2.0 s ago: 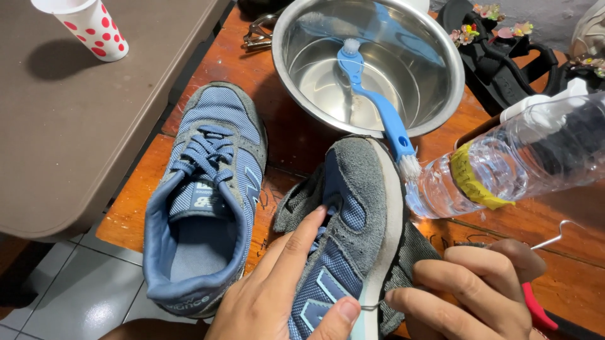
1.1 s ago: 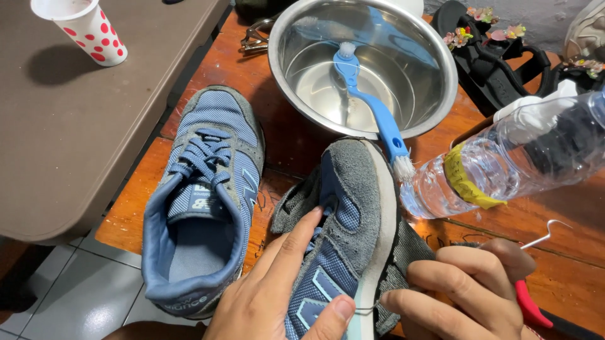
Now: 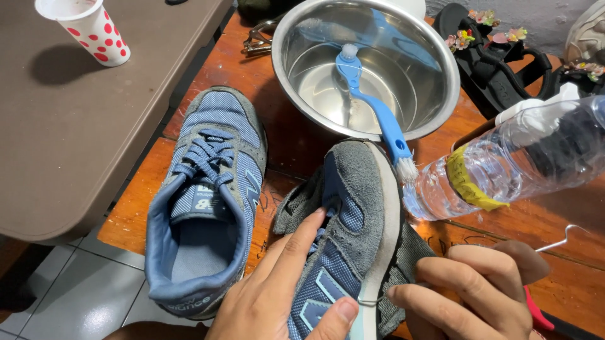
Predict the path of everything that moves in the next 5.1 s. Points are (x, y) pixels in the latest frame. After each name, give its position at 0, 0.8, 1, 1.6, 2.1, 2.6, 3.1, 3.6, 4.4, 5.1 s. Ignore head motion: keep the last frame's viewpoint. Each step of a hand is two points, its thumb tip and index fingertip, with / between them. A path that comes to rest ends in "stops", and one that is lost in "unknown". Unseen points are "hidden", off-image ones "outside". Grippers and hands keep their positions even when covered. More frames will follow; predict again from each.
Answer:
thin metal double-ended hook pick: (471, 270) (466, 269) (464, 269) (457, 270) (459, 271) (461, 268) (465, 273) stops
right hand: (409, 292)/(392, 294) (404, 288)/(392, 299) (404, 292)/(392, 303) (411, 286)/(393, 310) (410, 290)/(394, 308) (409, 282)/(394, 307) (409, 290)/(391, 303) (409, 293)/(393, 305) (415, 294)/(393, 305) (411, 297)/(392, 300)

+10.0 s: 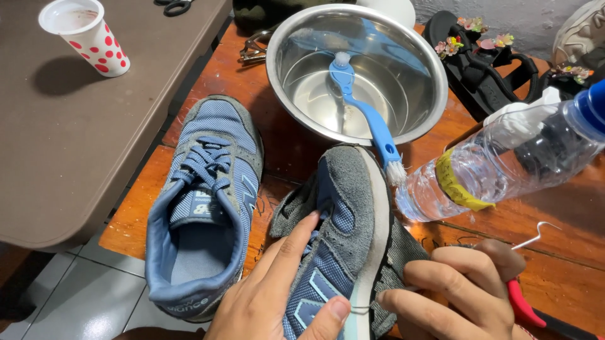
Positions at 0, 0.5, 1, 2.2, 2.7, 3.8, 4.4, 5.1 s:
right hand: (400, 286)/(384, 304) (398, 299)/(381, 302) (398, 295)/(385, 297) (404, 287)/(385, 291) (400, 294)/(384, 297) stops

